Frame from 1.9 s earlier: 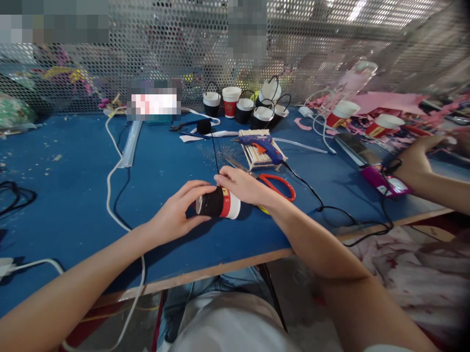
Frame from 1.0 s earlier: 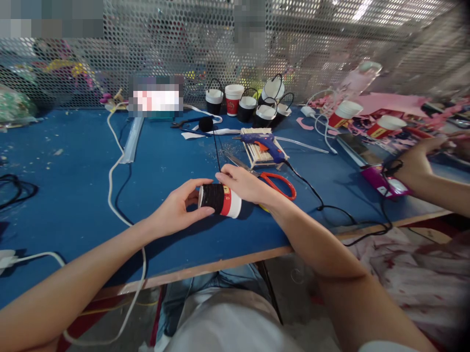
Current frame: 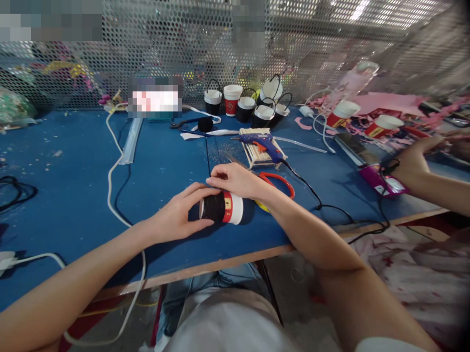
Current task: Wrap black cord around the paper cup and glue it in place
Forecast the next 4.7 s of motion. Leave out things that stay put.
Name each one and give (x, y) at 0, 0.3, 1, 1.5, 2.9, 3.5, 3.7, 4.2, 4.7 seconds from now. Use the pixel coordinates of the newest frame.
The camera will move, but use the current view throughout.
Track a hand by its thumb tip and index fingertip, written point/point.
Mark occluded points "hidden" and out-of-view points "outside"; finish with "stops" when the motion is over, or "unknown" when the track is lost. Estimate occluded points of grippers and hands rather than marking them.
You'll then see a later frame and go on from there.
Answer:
red and white paper cup partly wrapped in black cord: (222, 207) (217, 199) (210, 189) (208, 182) (204, 179) (208, 181) (209, 182) (205, 180) (205, 181)
blue hot glue gun: (265, 144) (265, 144) (266, 131) (255, 147) (250, 174) (249, 170) (249, 170) (250, 173) (250, 174)
black cord: (208, 159) (203, 150) stops
left hand: (211, 220)/(220, 192) (207, 213)/(212, 189) (205, 206)/(206, 181) (202, 195)/(203, 176) (201, 192)/(201, 172) (202, 196)/(206, 178) (202, 196)/(207, 182) (201, 192)/(201, 172) (202, 192)/(200, 172)
right hand: (206, 180)/(215, 186) (259, 140)/(257, 145) (270, 147)/(274, 138) (248, 163)/(248, 166) (246, 186)/(243, 187) (246, 183)/(244, 185) (247, 183)/(245, 185) (245, 189)/(247, 189) (244, 189)/(246, 190)

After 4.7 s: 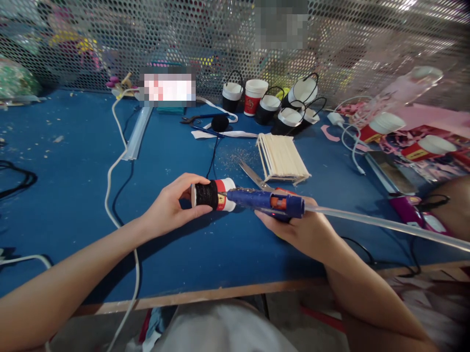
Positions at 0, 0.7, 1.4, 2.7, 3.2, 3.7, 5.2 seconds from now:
red and white paper cup partly wrapped in black cord: (214, 195) (219, 203) (211, 190) (223, 214) (225, 218) (223, 215) (223, 214)
blue hot glue gun: (272, 201) (269, 194) (291, 148) (289, 160) stops
black cord: (214, 155) (214, 155) (214, 155) (228, 165) (230, 162) (224, 164) (220, 163)
left hand: (209, 209)/(209, 184) (211, 219)/(217, 197) (207, 204)/(201, 180) (213, 231)/(220, 203) (214, 235)/(221, 203) (213, 230)/(221, 206) (213, 227)/(220, 203)
right hand: (260, 214)/(261, 213) (260, 206)/(256, 204) (287, 158)/(296, 169) (225, 178)/(228, 184) (231, 175)/(233, 184) (225, 182)/(229, 190) (222, 186)/(226, 192)

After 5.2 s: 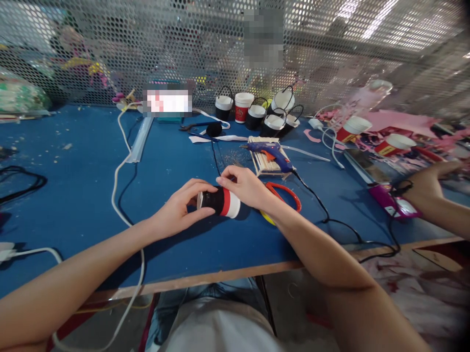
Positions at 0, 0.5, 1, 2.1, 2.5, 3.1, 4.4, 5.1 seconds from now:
red and white paper cup partly wrapped in black cord: (220, 201) (221, 203) (221, 205) (211, 187) (214, 189) (214, 190) (211, 188) (211, 188)
blue hot glue gun: (270, 152) (270, 152) (270, 152) (268, 146) (256, 171) (258, 178) (262, 185) (262, 184)
left hand: (212, 213)/(217, 192) (211, 217)/(223, 190) (212, 218)/(221, 192) (203, 198)/(209, 179) (202, 200)/(212, 182) (205, 202)/(213, 185) (206, 200)/(210, 180) (206, 196)/(206, 178)
right hand: (218, 178)/(221, 184) (212, 177)/(217, 182) (229, 164)/(231, 174) (267, 164)/(269, 166) (247, 187)/(251, 190) (251, 192)/(253, 191) (268, 200)/(253, 200) (256, 198)/(257, 201)

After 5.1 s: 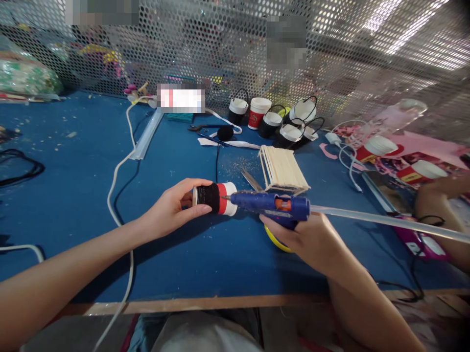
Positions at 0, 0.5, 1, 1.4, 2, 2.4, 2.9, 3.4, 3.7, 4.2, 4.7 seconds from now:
red and white paper cup partly wrapped in black cord: (216, 198) (217, 201) (214, 197) (216, 199) (222, 208) (217, 200) (215, 197) (217, 200) (221, 206) (220, 202) (219, 199)
blue hot glue gun: (275, 204) (274, 202) (270, 208) (274, 202) (269, 200) (274, 203) (272, 210) (274, 203) (271, 198) (294, 162) (284, 159)
left hand: (210, 208)/(211, 187) (210, 212)/(213, 189) (209, 200)/(209, 184) (209, 215)/(215, 190) (211, 223)/(223, 202) (210, 214)/(215, 190) (210, 203)/(209, 184) (211, 215)/(214, 189) (212, 223)/(219, 196) (210, 217)/(217, 194) (208, 213)/(216, 191)
right hand: (266, 219)/(265, 220) (268, 218)/(262, 216) (269, 220)/(261, 219) (287, 220)/(259, 217) (263, 210)/(263, 208) (274, 219)/(260, 219) (264, 223)/(265, 221) (271, 216)/(263, 218) (264, 213)/(261, 211) (285, 175)/(289, 172) (285, 162)/(291, 169)

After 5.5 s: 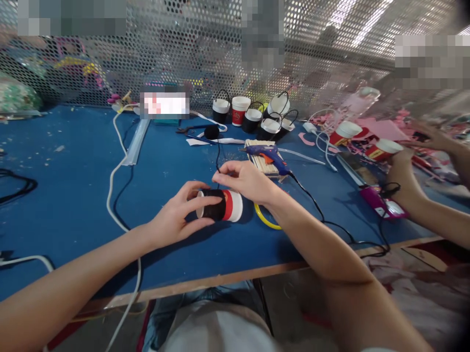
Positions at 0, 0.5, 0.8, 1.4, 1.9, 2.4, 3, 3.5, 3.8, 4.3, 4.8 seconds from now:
red and white paper cup partly wrapped in black cord: (220, 205) (222, 211) (224, 212) (226, 213) (226, 212) (222, 212) (224, 218) (220, 211) (216, 204) (214, 199) (210, 192)
blue hot glue gun: (267, 153) (267, 153) (267, 153) (267, 153) (267, 153) (267, 153) (267, 153) (267, 153) (267, 152) (270, 144) (256, 175)
black cord: (218, 159) (230, 159) (224, 165) (222, 166) (224, 165) (221, 165) (215, 164) (212, 159) stops
left hand: (209, 219)/(220, 201) (211, 217)/(219, 196) (213, 223)/(221, 198) (211, 228)/(223, 208) (208, 225)/(223, 209) (216, 223)/(216, 196) (214, 231)/(226, 200) (212, 224)/(217, 197) (208, 216)/(213, 192) (206, 212)/(212, 190) (202, 204)/(207, 187)
right hand: (213, 176)/(218, 182) (229, 164)/(234, 172) (223, 171)/(229, 179) (218, 185)/(228, 192) (219, 186)/(229, 193) (219, 187)/(229, 194) (211, 180)/(218, 184) (273, 145)/(274, 153) (272, 163)/(272, 161) (268, 162)/(267, 158) (246, 192)/(255, 198)

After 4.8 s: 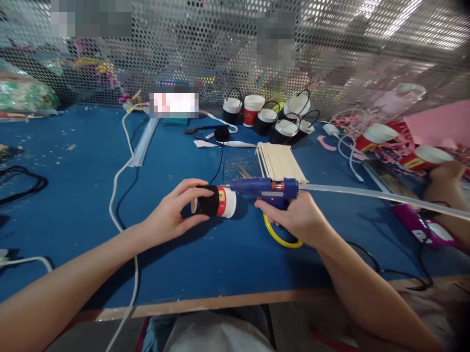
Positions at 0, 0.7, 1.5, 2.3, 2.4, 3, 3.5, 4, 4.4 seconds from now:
blue hot glue gun: (269, 189) (268, 197) (266, 207) (270, 201) (270, 201) (266, 209) (270, 201) (278, 177) (286, 156)
left hand: (206, 214)/(212, 195) (206, 214)/(212, 195) (207, 215)/(209, 190) (208, 220)/(215, 198) (208, 219)/(214, 197) (208, 214)/(209, 190) (210, 223)/(215, 200) stops

